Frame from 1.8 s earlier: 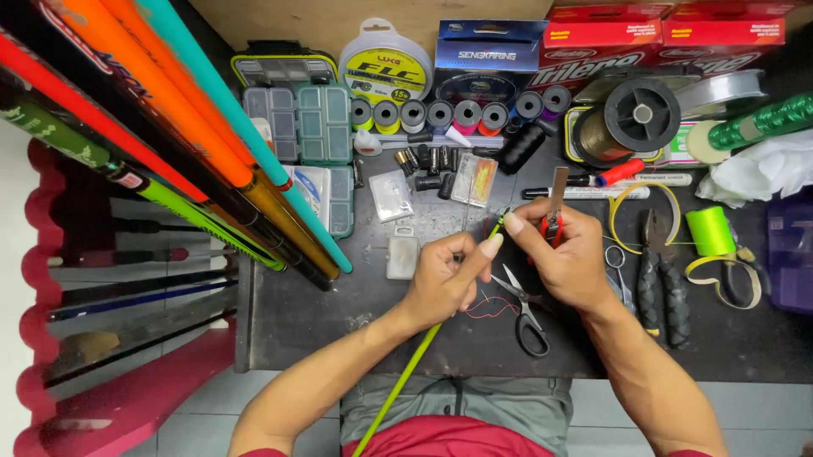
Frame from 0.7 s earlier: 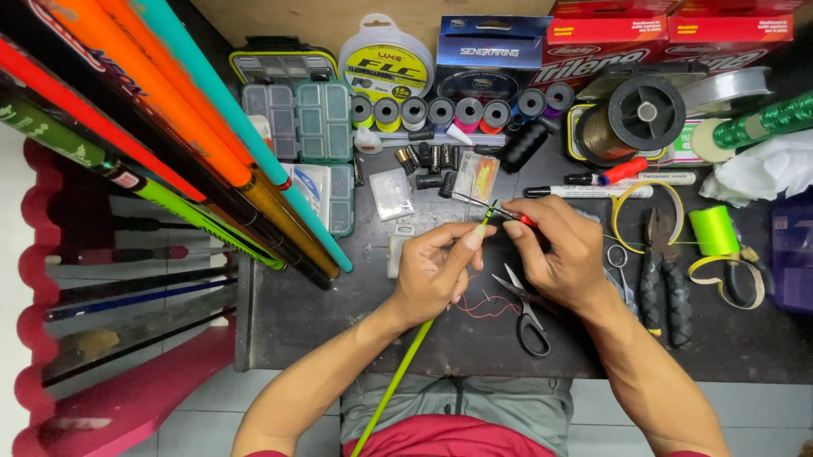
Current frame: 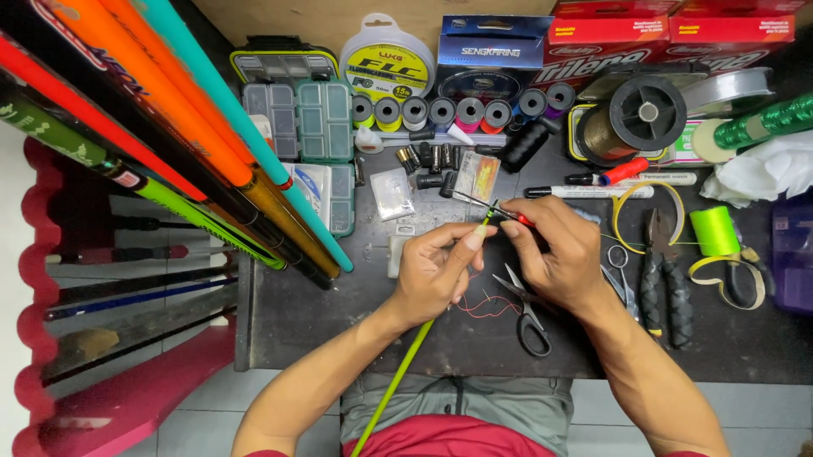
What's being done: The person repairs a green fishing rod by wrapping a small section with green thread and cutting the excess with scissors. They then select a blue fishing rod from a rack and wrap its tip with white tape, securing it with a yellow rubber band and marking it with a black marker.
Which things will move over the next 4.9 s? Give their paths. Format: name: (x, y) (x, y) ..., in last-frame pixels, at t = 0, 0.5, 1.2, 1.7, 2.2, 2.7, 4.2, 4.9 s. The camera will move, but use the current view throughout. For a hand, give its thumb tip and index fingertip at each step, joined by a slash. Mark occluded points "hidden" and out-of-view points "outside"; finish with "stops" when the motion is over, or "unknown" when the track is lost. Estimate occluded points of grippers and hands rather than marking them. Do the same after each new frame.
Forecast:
red utility knife: (522, 220) (519, 226) (519, 226) (520, 226) (561, 209) (559, 200) (566, 278) (676, 266)
left hand: (475, 237)/(491, 230) (476, 241)/(493, 232) (480, 248)/(490, 234) (480, 247)/(487, 231) (475, 238)/(479, 217) (473, 240)/(482, 219) (470, 238)/(477, 220) (471, 242)/(475, 222)
right hand: (506, 220)/(499, 205) (510, 221)/(507, 210) (511, 225)/(509, 218) (509, 223)/(507, 216) (544, 202)/(537, 183) (557, 193)/(544, 171) (560, 270)/(571, 223) (670, 256)/(650, 263)

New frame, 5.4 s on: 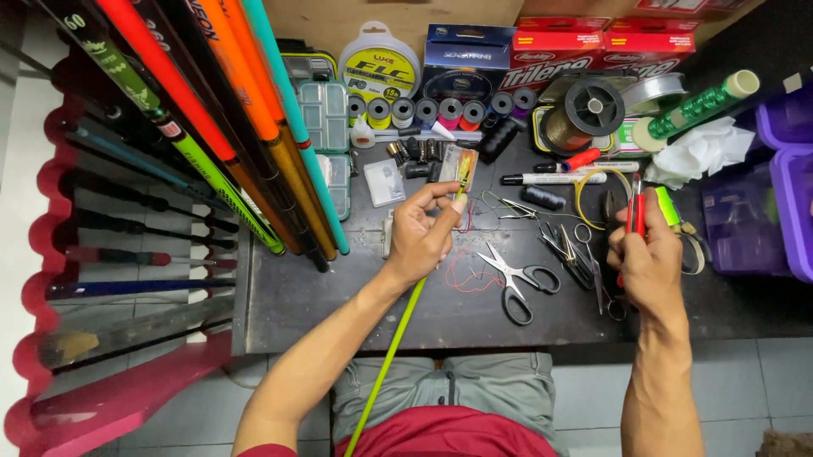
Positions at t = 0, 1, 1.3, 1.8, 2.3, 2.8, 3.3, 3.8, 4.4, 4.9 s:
lime green fishing rod: (403, 324) (399, 326) (398, 326) (398, 327) (393, 341) (402, 345) (421, 347) (425, 373) (425, 376) (427, 379)
red utility knife: (634, 222) (628, 216) (637, 214) (621, 192) (632, 211) stops
left hand: (462, 204)/(463, 189) (459, 203)/(459, 189) (458, 203)/(459, 189) (458, 201)/(459, 187) (452, 197)/(464, 186) (448, 193)/(476, 189) (477, 263)/(483, 239) (492, 293)/(499, 272) (498, 298)/(506, 264) (502, 302)/(511, 267)
right hand: (628, 236)/(644, 185) (626, 217)/(617, 208) (632, 226)/(650, 190) (623, 214)/(635, 179) (478, 269)/(472, 251) (420, 301)/(410, 303) (468, 295)/(458, 309) (522, 262)/(506, 256) (540, 256)/(516, 248) (551, 255)/(527, 251)

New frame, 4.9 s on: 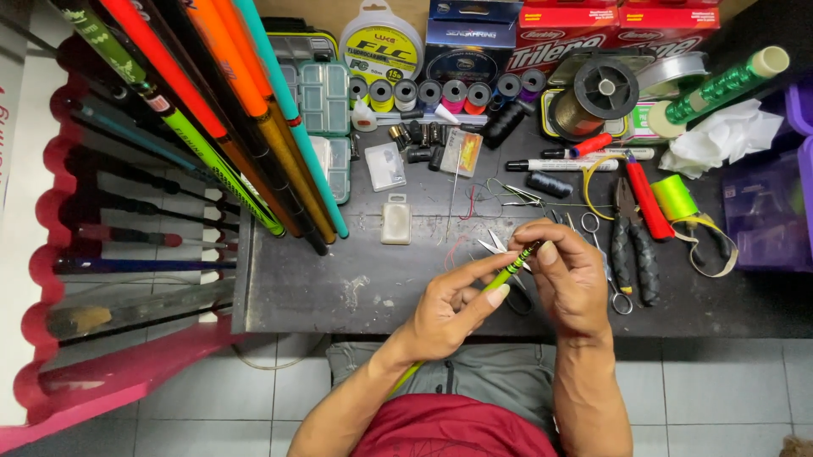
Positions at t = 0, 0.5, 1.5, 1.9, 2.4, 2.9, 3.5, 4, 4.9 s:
lime green fishing rod: (417, 364) (415, 365) (490, 255) (503, 168) (408, 59) outside outside outside outside
left hand: (496, 290)/(507, 254) (489, 291)/(499, 243) (481, 222)/(506, 163) (323, 248)/(356, 239) (270, 258)/(291, 270) (271, 260)/(294, 271) (265, 261)/(291, 272) (267, 261)/(291, 263) (265, 261)/(292, 270)
right hand: (548, 243)/(525, 239) (530, 258)/(505, 245) (378, 423)/(367, 419) (440, 328)/(420, 278) (361, 99)/(341, 35) outside outside outside outside

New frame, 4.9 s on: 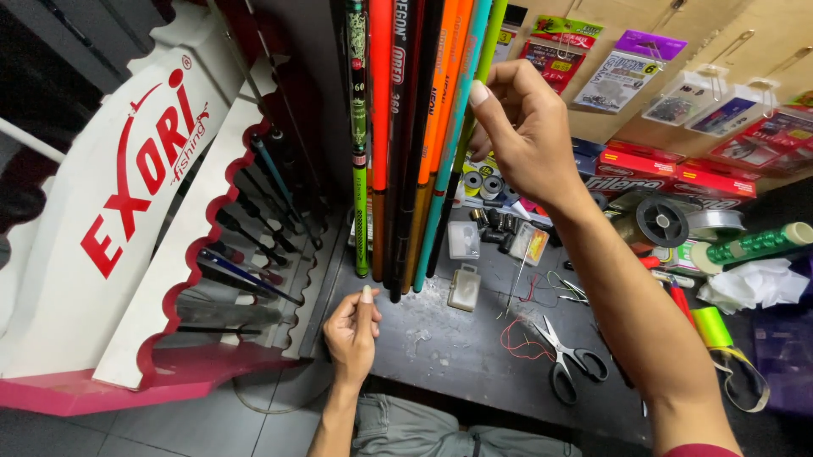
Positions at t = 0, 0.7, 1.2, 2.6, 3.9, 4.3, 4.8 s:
lime green fishing rod: (483, 74) (482, 69) (482, 71) (466, 123) stops
left hand: (366, 295)/(382, 308) (367, 296)/(383, 300) (367, 296)/(382, 299) (371, 294)/(385, 300) (254, 278)/(222, 272) (239, 266)/(249, 283) (244, 275)/(241, 268)
right hand: (474, 89)/(473, 93) (483, 83)/(471, 88) (484, 83)/(470, 83) (535, 355)/(521, 347) (471, 366)/(463, 367) stops

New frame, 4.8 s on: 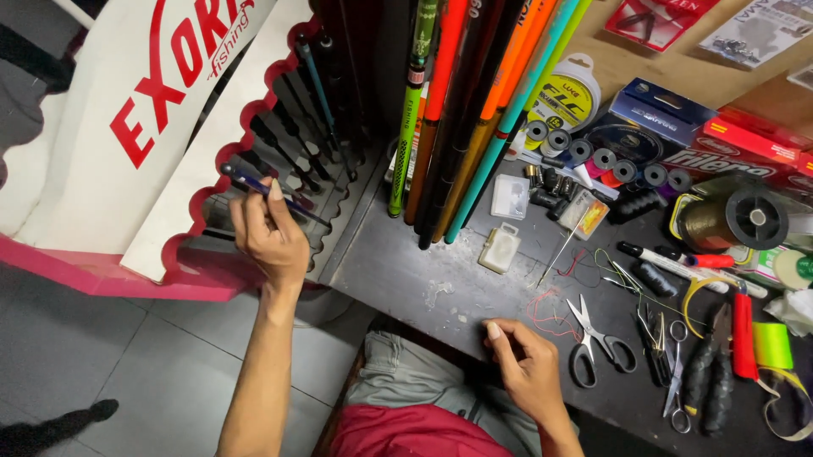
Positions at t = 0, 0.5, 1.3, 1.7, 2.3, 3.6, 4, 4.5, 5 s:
blue fishing rod: (271, 194) (289, 230) (535, 356) (549, 334) (553, 319) (522, 318) stops
small dark rod tip cap: (230, 170) (213, 186) (676, 260) (706, 241) (698, 234) (730, 199) (674, 228) (641, 237) hidden
left hand: (272, 191)/(270, 183) (304, 234)/(286, 198) (582, 323)/(601, 330) (605, 289)/(620, 300) (654, 258)/(661, 275) (619, 252)/(631, 249) (622, 247)/(637, 207) (619, 242)/(624, 208) (622, 241)/(626, 243)
right hand: (493, 332)/(484, 329) (498, 335)/(488, 339) (596, 335)/(573, 327) (715, 240)/(693, 225) (698, 231)/(671, 224) (748, 196)/(727, 189) (682, 238)/(675, 229) (642, 249)/(645, 237) (631, 181)/(632, 174)

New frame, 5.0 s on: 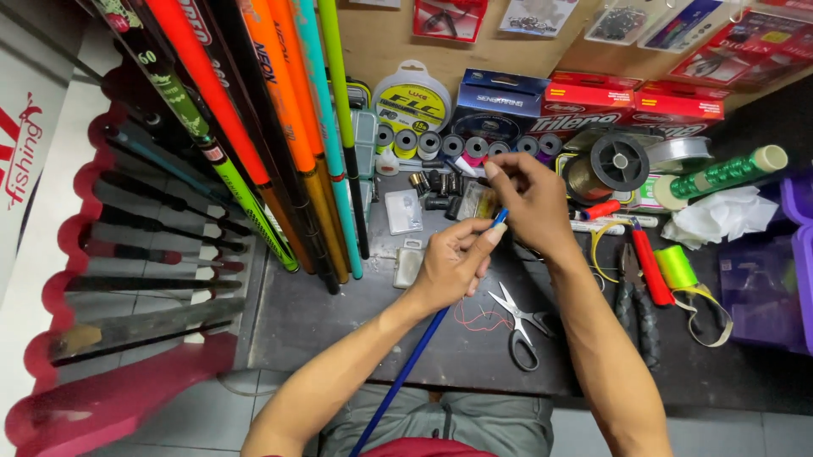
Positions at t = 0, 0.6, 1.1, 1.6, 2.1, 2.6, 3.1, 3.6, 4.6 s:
blue fishing rod: (428, 335) (433, 324) (437, 324) stops
right hand: (490, 170)/(490, 163) (515, 220)/(500, 221) (512, 220)/(498, 218) (515, 220)/(500, 216) (511, 222)/(498, 213) (514, 219)/(498, 211) (515, 218)/(498, 223) (516, 216)/(506, 240) (513, 222)/(495, 218)

